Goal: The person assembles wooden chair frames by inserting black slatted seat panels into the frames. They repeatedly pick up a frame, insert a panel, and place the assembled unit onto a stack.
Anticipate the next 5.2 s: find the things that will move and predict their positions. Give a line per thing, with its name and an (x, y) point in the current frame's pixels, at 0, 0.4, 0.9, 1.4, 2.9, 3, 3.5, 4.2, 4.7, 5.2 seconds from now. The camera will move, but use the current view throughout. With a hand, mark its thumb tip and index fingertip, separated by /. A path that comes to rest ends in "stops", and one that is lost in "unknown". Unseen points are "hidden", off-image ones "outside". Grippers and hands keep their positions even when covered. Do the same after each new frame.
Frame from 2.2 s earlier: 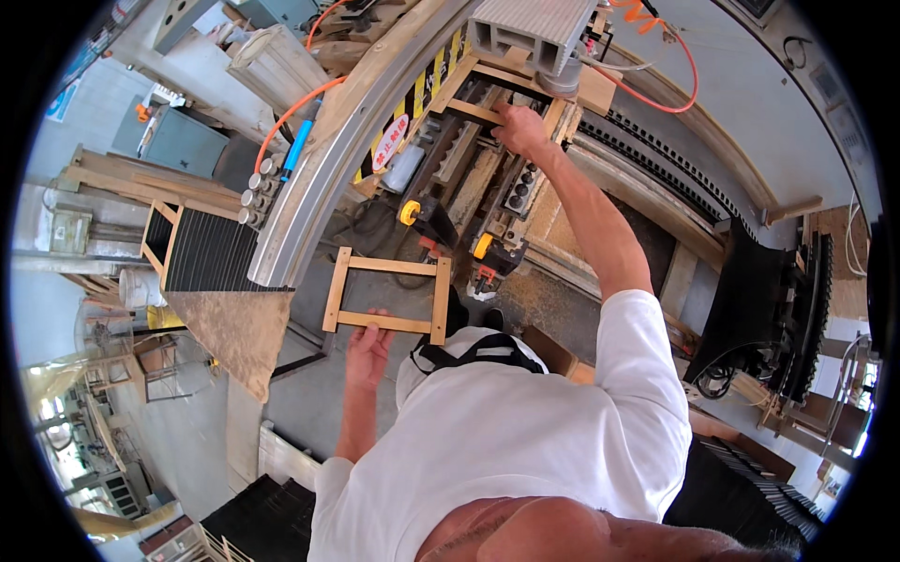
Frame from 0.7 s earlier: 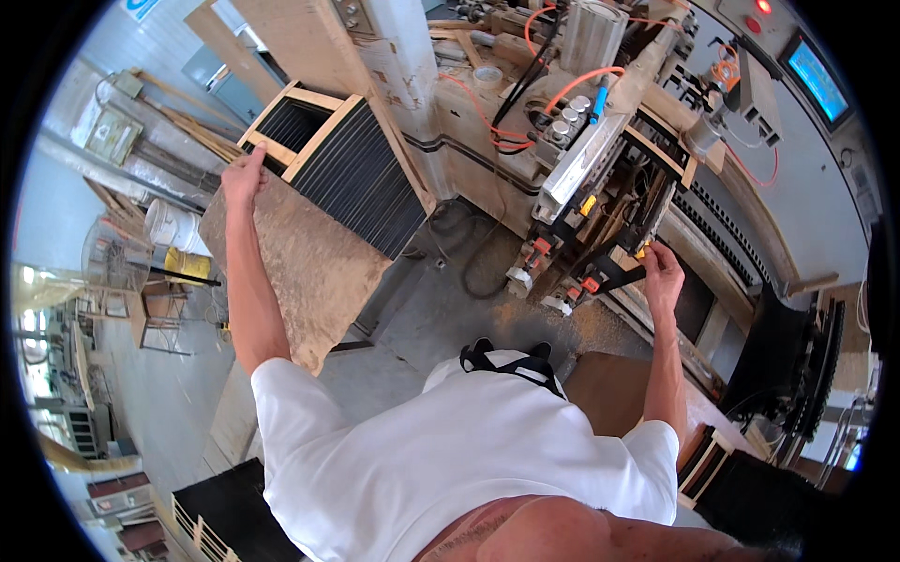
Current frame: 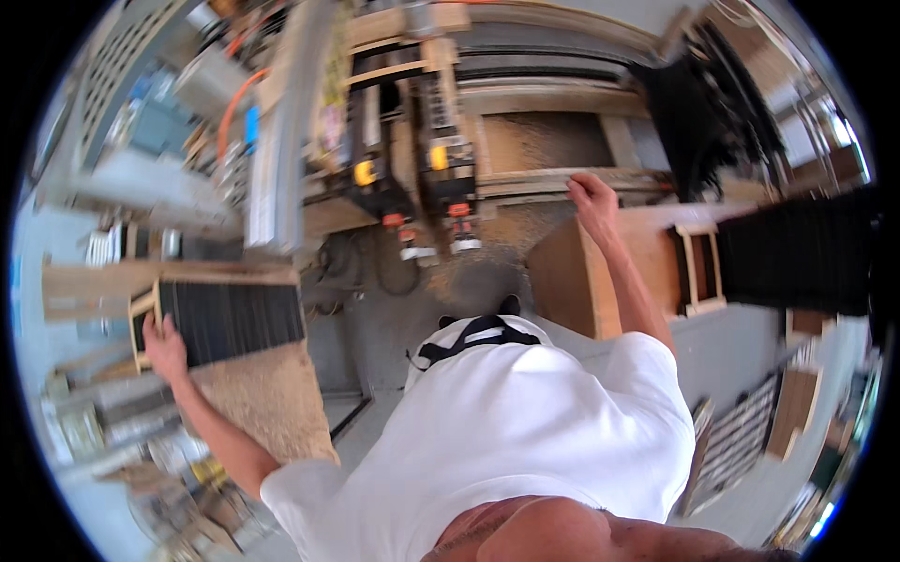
wooden frame with black edges: (392, 60) (392, 60) (392, 60) (392, 60) (405, 142) (406, 155) (414, 206) (405, 254) (312, 320) (146, 364)
wooden frame with black edges: (699, 268) (699, 268) (697, 271) (707, 240) (395, 60) (394, 61) (382, 65) (381, 65) (376, 62) (384, 60)
left hand: (166, 316)/(151, 313) (176, 312)/(165, 312) (425, 243)/(420, 237) (386, 113)/(387, 118) (402, 174)/(401, 166) (404, 188)/(402, 179) (412, 250)/(409, 240) (401, 294)/(402, 285) (314, 366)/(309, 355) (147, 405)/(147, 392)
right hand: (572, 182)/(571, 179) (694, 206)/(698, 196) (682, 284)/(690, 273) (697, 262)/(703, 252) (420, 78)/(412, 68) (419, 78)/(411, 67) (402, 84)/(388, 70) (394, 87)/(386, 75) (395, 84)/(384, 67) (380, 91)/(377, 75)

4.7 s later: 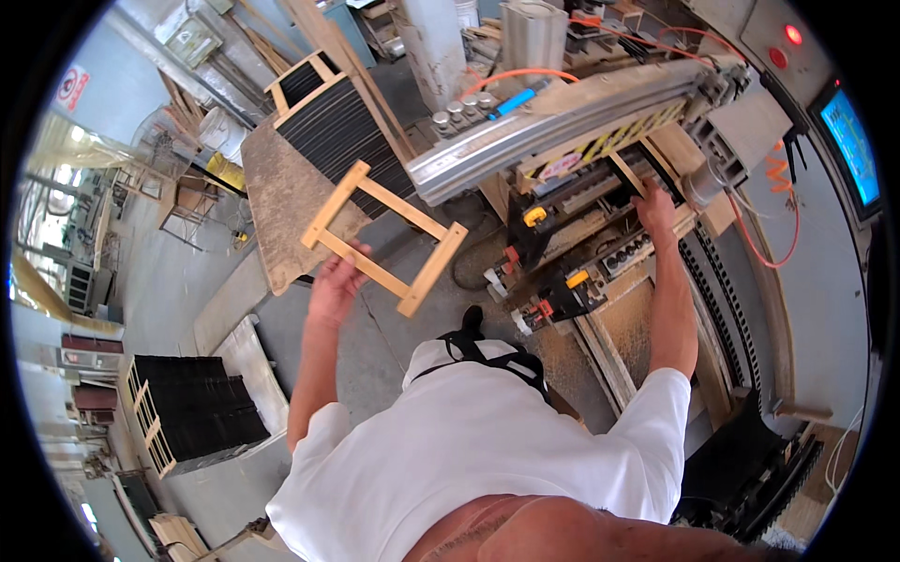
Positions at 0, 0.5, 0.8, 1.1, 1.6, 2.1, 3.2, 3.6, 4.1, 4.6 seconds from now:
wooden frame with black edges: (384, 237) (275, 96) (308, 83) stops
wooden frame with black edges: (647, 169) (651, 177) (651, 177) (651, 177) (651, 177) (651, 177) (652, 184) (633, 197) (615, 202) (549, 251)
wooden frame with black edges: (575, 540) (575, 540) (575, 540) (575, 540) (575, 540) (578, 539) (631, 442) (668, 254) (635, 197) (654, 180)
left hand: (347, 254)/(355, 244) (242, 112)/(253, 106) (283, 86)/(279, 101) (312, 100)/(308, 87) (318, 82)/(314, 67) (428, 228)/(433, 216) (636, 177)/(628, 190) (610, 209)/(615, 212) (600, 218)/(607, 219) (515, 264)/(527, 257)
right hand: (634, 198)/(646, 178) (617, 195)/(631, 183) (572, 251)/(579, 244) (559, 311)/(567, 307) (585, 417)/(595, 415) (560, 530)/(567, 534) (589, 457)/(604, 456) (637, 298)/(645, 288) (624, 240)/(632, 228) (643, 213)/(649, 204)

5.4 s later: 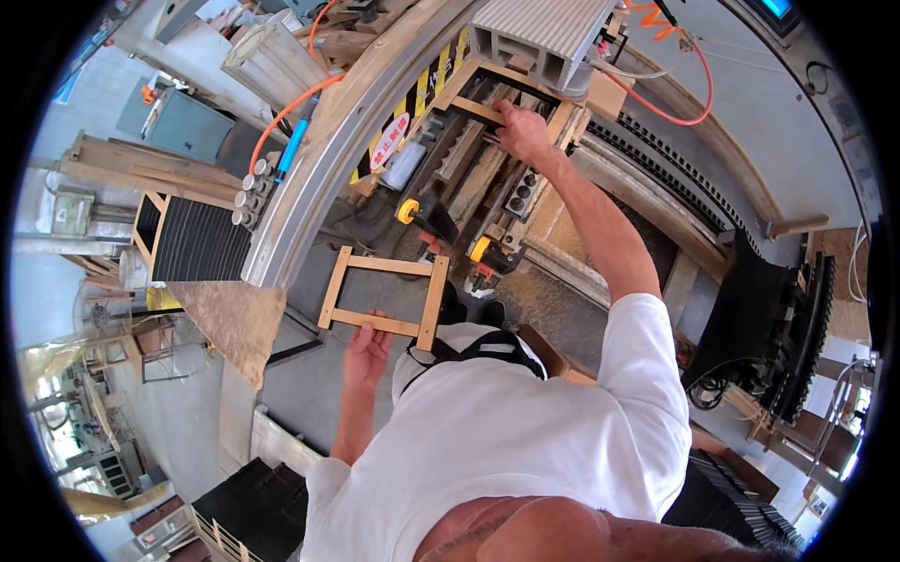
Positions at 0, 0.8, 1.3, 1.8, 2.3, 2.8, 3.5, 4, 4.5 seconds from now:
wooden frame with black edges: (384, 295) (219, 315) (145, 222) stops
wooden frame with black edges: (499, 98) (498, 95) (512, 101) (512, 101) (512, 101) (512, 101) (512, 101) (510, 109) (488, 147)
wooden frame with black edges: (628, 468) (628, 468) (628, 468) (628, 468) (628, 468) (628, 464) (631, 379) (568, 204) (498, 137)
left hand: (366, 324)/(373, 312) (206, 350)/(211, 334) (132, 242)/(143, 241) (168, 221)/(155, 209) (155, 218)/(142, 206) (393, 295)/(396, 285) (485, 117)/(490, 127) (493, 121)/(496, 122) (472, 162)/(481, 154)
right hand: (502, 132)/(499, 108) (508, 127)/(509, 99) (460, 191)/(469, 167) (535, 315)/(548, 304) (618, 443)/(626, 442) (609, 459)/(621, 457) (600, 400)/(616, 393) (555, 257)/(561, 241) (503, 179)/(502, 160)

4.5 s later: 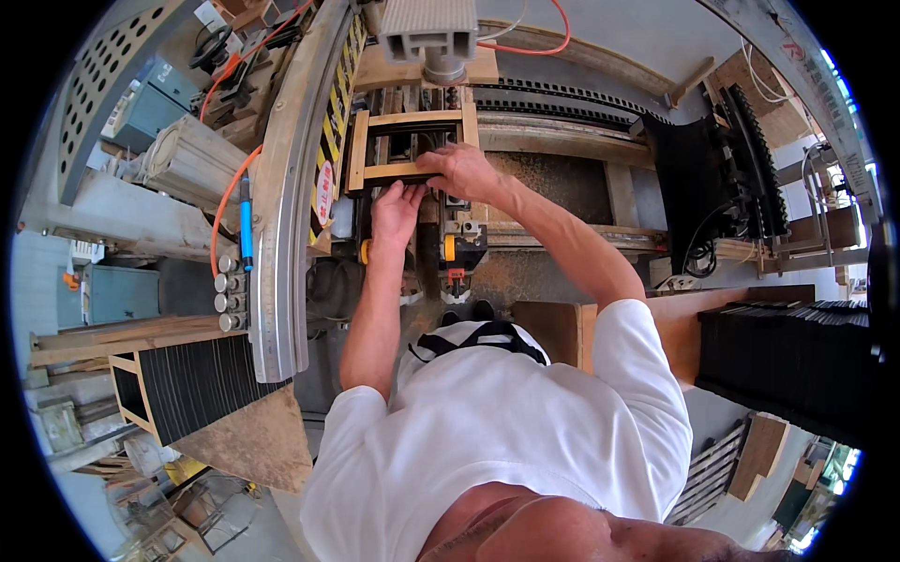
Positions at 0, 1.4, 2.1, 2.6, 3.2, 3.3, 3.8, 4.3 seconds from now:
wooden frame with black edges: (408, 159) (416, 290) (410, 323) (321, 398) (127, 399) (129, 377) (127, 384) (127, 384)
wooden frame with black edges: (413, 145) (402, 113) (397, 113) (398, 110) (410, 110) stops
left hand: (398, 181)/(402, 171) (403, 333)/(398, 316) (404, 366)/(396, 350) (324, 442)/(315, 428) (127, 437)/(131, 430) (127, 413)/(136, 416) (148, 382)/(130, 373) (298, 349)/(296, 334)
right hand: (435, 180)/(425, 164) (416, 137)/(396, 120) (412, 142)/(401, 125) (412, 141)/(404, 118) (425, 228)/(421, 209) (437, 253)/(433, 237) (487, 308)/(487, 295) (591, 352)/(595, 341)

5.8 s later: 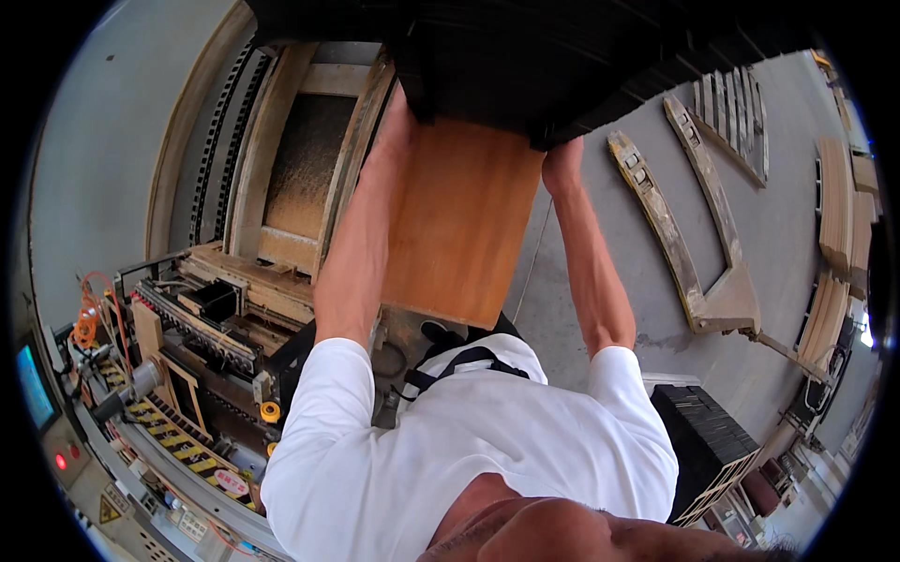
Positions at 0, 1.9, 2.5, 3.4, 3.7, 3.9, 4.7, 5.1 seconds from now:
wooden frame with black edges: (183, 393) (183, 393) (206, 403) (270, 439) (329, 467) (344, 475) (351, 459) (353, 500)
wooden frame with black edges: hidden hidden (191, 408) (193, 396) stops
tall stack of black frames: (527, 63) (275, 467) stops
left hand: (412, 76)/(430, 65) (262, 416)/(261, 405) (222, 395)/(225, 384) (297, 435)/(289, 428) (364, 467)/(355, 461) (375, 474)/(367, 468) (376, 462)/(372, 456) (379, 499)/(370, 496)

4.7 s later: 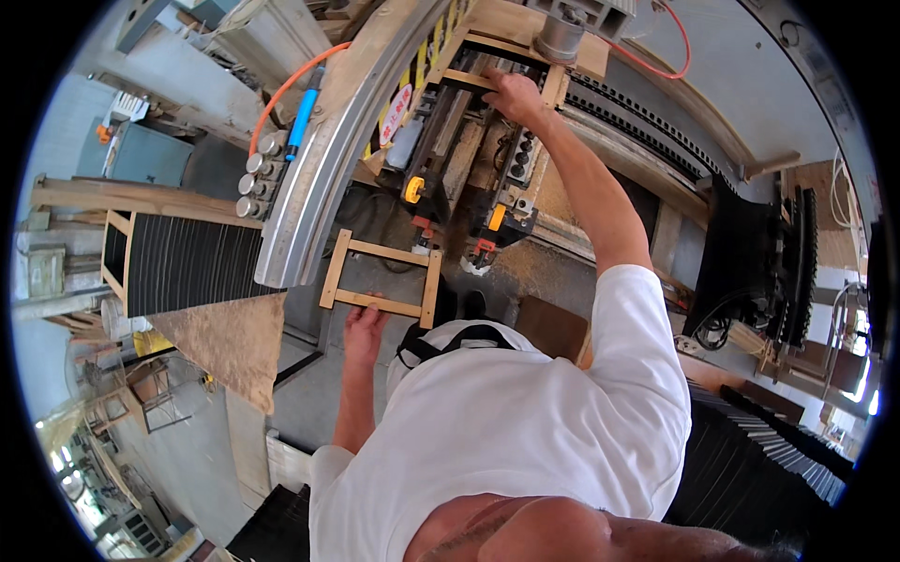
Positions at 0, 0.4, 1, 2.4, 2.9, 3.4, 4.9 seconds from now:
wooden frame with black edges: (382, 278) (340, 296) (112, 274) (111, 255) stops
wooden frame with black edges: (496, 66) (495, 63) (503, 67) (503, 67) (503, 67) (503, 67) (470, 171)
left hand: (372, 305)/(372, 294) (336, 322)/(332, 305) (101, 308)/(106, 297) (206, 302)/(208, 283) (504, 306)/(510, 298) (491, 123)/(495, 123) (459, 201)/(463, 186)
right hand: (487, 98)/(486, 75) (493, 94)/(490, 69) (468, 93)/(480, 75) (704, 551)/outside unknown

